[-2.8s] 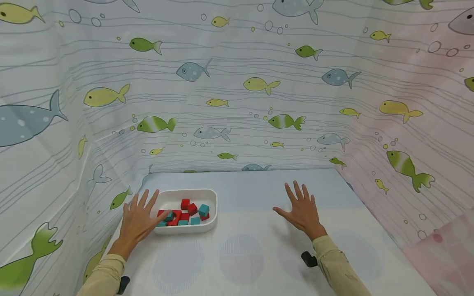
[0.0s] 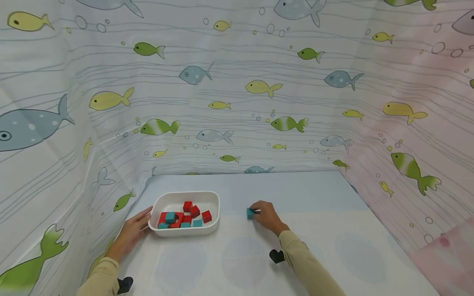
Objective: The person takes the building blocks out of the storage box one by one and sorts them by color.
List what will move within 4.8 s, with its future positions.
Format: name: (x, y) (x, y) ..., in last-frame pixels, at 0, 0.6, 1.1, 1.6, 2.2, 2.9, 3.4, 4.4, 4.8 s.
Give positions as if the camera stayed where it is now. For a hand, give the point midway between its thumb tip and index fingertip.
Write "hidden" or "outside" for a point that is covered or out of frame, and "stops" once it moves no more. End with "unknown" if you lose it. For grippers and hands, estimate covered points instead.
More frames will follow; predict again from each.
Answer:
teal cube block: (197, 223) (197, 223) (197, 223) (197, 223) (196, 223) (213, 206) (250, 202) (259, 214) (257, 214)
right hand: (247, 213) (247, 214) (221, 206) (191, 220) (189, 224) (207, 208) (246, 203) (255, 214) (254, 214)

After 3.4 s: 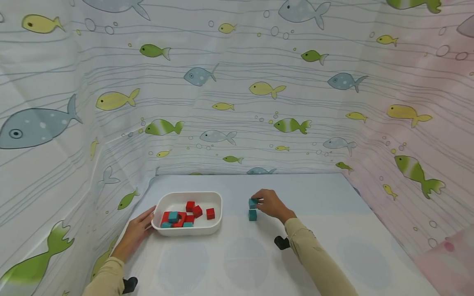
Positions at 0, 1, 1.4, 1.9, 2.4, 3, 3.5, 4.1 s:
teal cube block: (253, 203) (261, 215) stops
teal cube block: (188, 224) (188, 224) (188, 224) (188, 224) (188, 224) (188, 224) (188, 224) (204, 213)
right hand: (249, 204) (257, 215) (256, 215) (242, 208) (199, 212) (186, 224) (183, 226) (200, 214)

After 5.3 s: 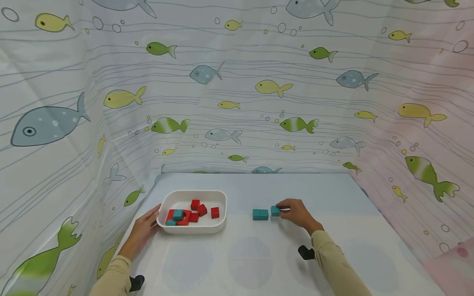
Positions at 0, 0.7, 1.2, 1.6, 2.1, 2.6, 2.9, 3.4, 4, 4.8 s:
teal cube block: (179, 215) (179, 215) (179, 215) (179, 215) (179, 215) (179, 215) (179, 215) (178, 215) (181, 211) (220, 202)
right hand: (274, 211) (271, 215) (270, 215) (255, 204) (211, 203) (180, 212) (174, 215) (175, 215) (175, 213) (216, 204)

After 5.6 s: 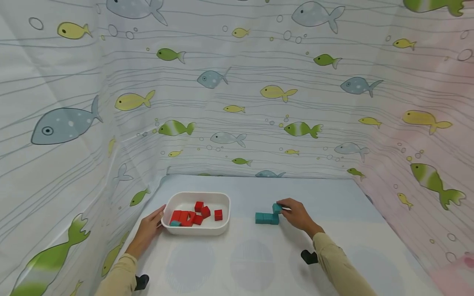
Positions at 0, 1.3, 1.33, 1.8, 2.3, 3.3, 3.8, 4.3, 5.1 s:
teal cube block: (277, 208) (282, 219) stops
right hand: (275, 208) (280, 219) (279, 219) (278, 218) (250, 206) (176, 222) (170, 223) (168, 225) (174, 221)

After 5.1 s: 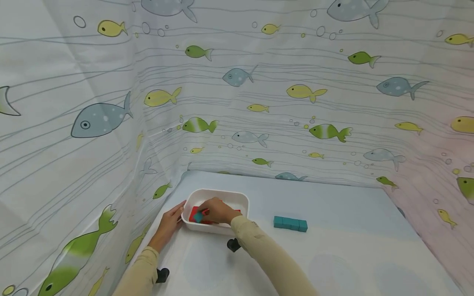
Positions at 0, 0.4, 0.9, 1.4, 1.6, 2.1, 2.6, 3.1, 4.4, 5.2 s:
teal cube block: (199, 216) (213, 209) (249, 203) (287, 207) (299, 212) (310, 219) (313, 224) stops
right hand: (194, 218) (210, 209) (246, 203) (286, 208) (297, 213) (309, 220) (311, 224) (310, 226) (258, 205) (227, 215)

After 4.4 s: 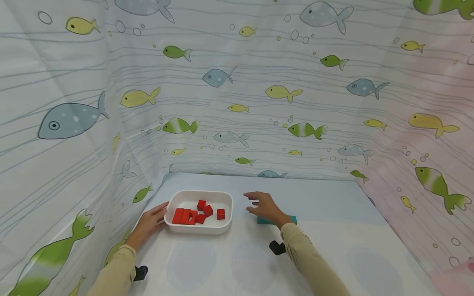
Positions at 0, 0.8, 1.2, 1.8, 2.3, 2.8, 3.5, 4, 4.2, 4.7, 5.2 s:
red cube block: (221, 214) (221, 214) (219, 213) (218, 209) (231, 202) (249, 212) (261, 233) (263, 238) stops
right hand: (241, 203) (211, 215) (212, 217) (210, 211) (227, 202) (246, 212) (258, 233) (259, 239) (260, 240) (260, 241) (256, 227)

